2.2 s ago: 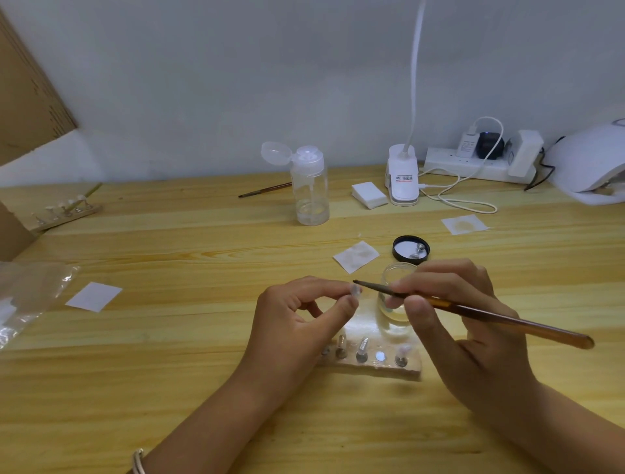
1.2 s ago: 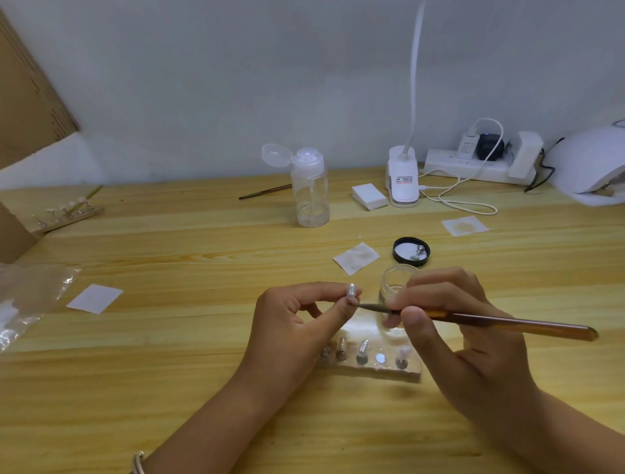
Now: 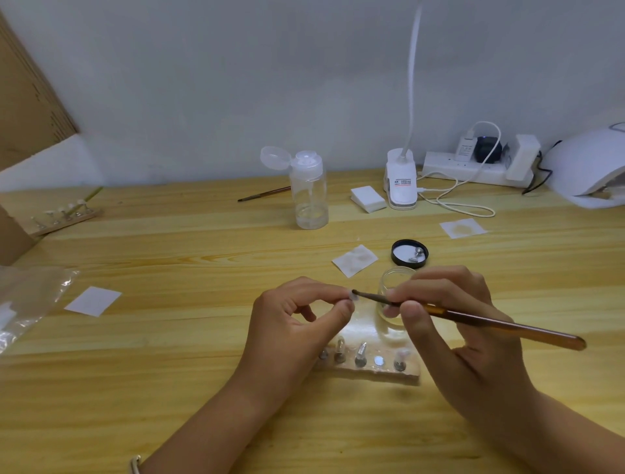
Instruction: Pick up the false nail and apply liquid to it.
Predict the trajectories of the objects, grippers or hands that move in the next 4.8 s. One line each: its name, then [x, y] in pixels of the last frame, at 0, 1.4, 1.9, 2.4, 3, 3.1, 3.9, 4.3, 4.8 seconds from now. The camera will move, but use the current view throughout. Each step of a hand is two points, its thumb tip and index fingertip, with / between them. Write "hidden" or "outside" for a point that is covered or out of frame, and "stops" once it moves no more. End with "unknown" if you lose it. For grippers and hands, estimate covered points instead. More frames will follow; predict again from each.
brown-handled nail brush: [469, 319] [484, 257] [517, 258] hidden hidden hidden hidden hidden hidden
right hand: [409, 296]/[391, 298] [441, 263]/[438, 274] [461, 257]/[446, 256] unknown

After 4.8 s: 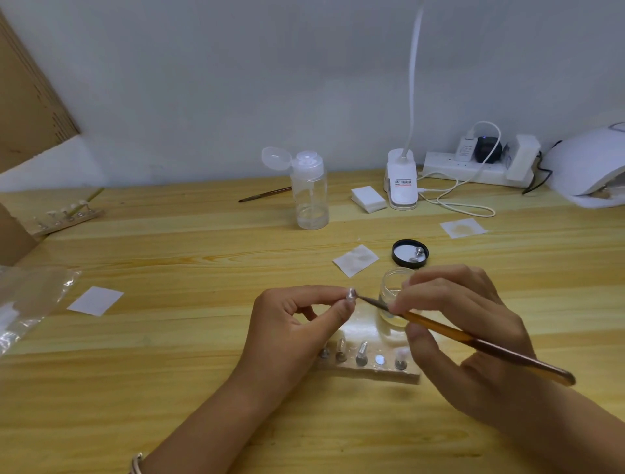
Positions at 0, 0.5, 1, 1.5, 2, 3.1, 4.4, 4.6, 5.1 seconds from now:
brown-handled nail brush: hidden [473, 349] [469, 340] [469, 341] [469, 343] [475, 346] [451, 341] [469, 361] [458, 345]

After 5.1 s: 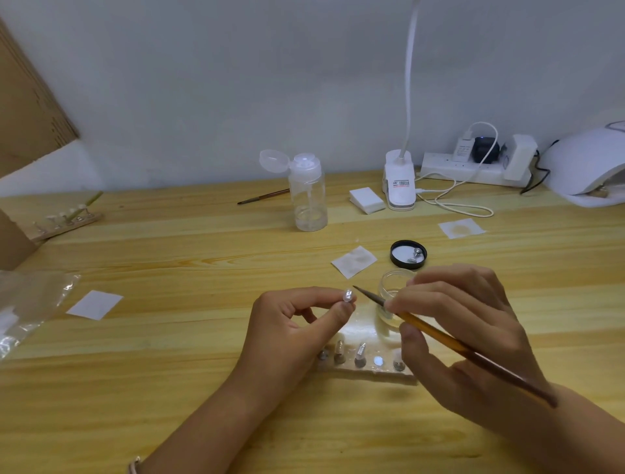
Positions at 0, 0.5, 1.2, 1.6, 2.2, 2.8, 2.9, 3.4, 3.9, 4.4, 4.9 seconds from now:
brown-handled nail brush: [455, 345] [455, 353] [506, 276] [504, 276] [490, 280] [486, 269] [480, 268] [470, 262] [454, 262] [452, 264] [483, 251]
false nail on a metal holder: [349, 296] [347, 296] [387, 348] [383, 350] [383, 353] stops
false nail on a metal holder: [398, 363] [398, 363] [398, 363] [398, 363] [398, 363] [400, 358] [401, 356] [393, 333] [338, 285] [338, 289] [339, 291]
left hand: [349, 303]/[355, 298] [350, 302]/[355, 296] [394, 355]/[391, 348] [391, 357]/[386, 353] [391, 362]/[387, 355] [406, 365]/[402, 347] [413, 364]/[405, 350] [396, 328]/[388, 328] [344, 289]/[342, 290] [341, 292]/[343, 296] [350, 295]/[348, 296]
right hand: [405, 314]/[391, 310] [401, 321]/[389, 317] [455, 265]/[437, 257] [456, 264]/[438, 257] [442, 271]/[427, 267] [439, 273]/[430, 273] [436, 274]/[430, 275] [433, 273]/[427, 275] [424, 272]/[423, 274] [421, 274]/[421, 277] [444, 257]/[442, 266]

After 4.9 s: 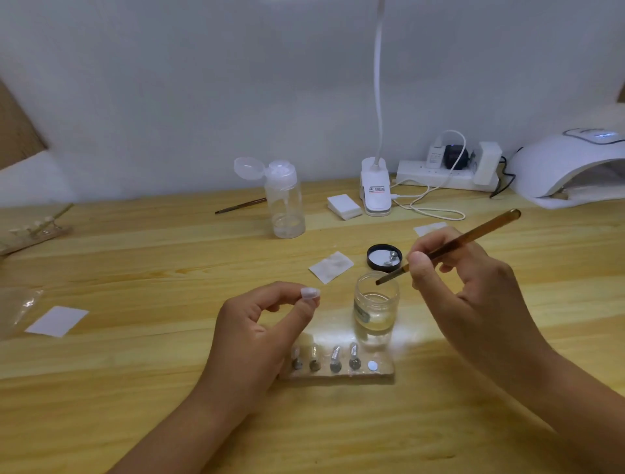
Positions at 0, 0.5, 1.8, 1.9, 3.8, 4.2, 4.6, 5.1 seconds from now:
brown-handled nail brush: [448, 248] [443, 251] [402, 329] [398, 337] hidden hidden hidden [414, 342]
left hand: [322, 298]/[320, 300] [307, 294]/[318, 292] [316, 303]/[326, 303] [316, 301]/[327, 302] [312, 296]/[324, 295] stops

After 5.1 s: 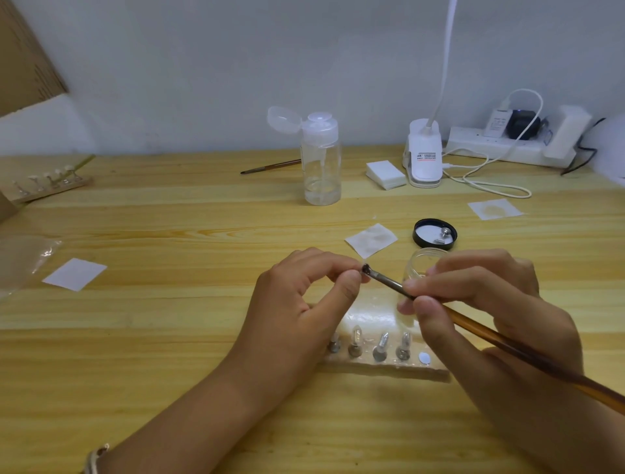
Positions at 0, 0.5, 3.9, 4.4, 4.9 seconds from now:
brown-handled nail brush: [500, 340] [503, 339] [525, 331] [523, 339] [520, 347]
false nail on a metal holder: [364, 273] [357, 261] [362, 262] stops
right hand: [419, 300]/[403, 290] [427, 299]/[409, 295] [450, 292]/[426, 295] unknown

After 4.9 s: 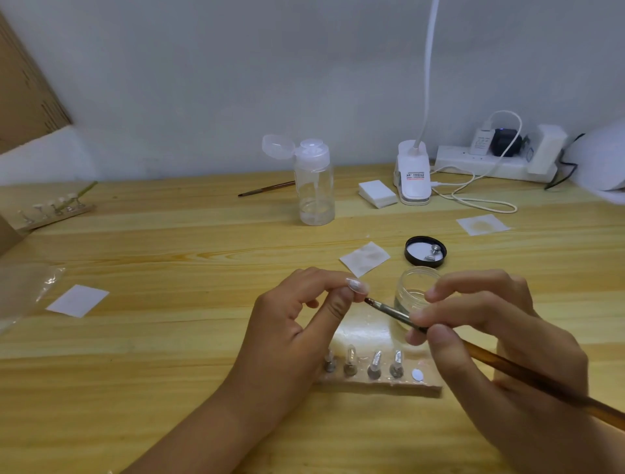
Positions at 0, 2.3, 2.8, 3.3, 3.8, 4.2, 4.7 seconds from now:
brown-handled nail brush: [500, 363] hidden hidden [486, 373] [487, 374] [480, 360] [492, 365]
left hand: [351, 287]/[371, 288] [351, 293]/[363, 292] [352, 294]/[363, 290] [345, 285]/[359, 288] [350, 292]/[361, 292] [352, 295]/[363, 290] [354, 295]/[365, 286]

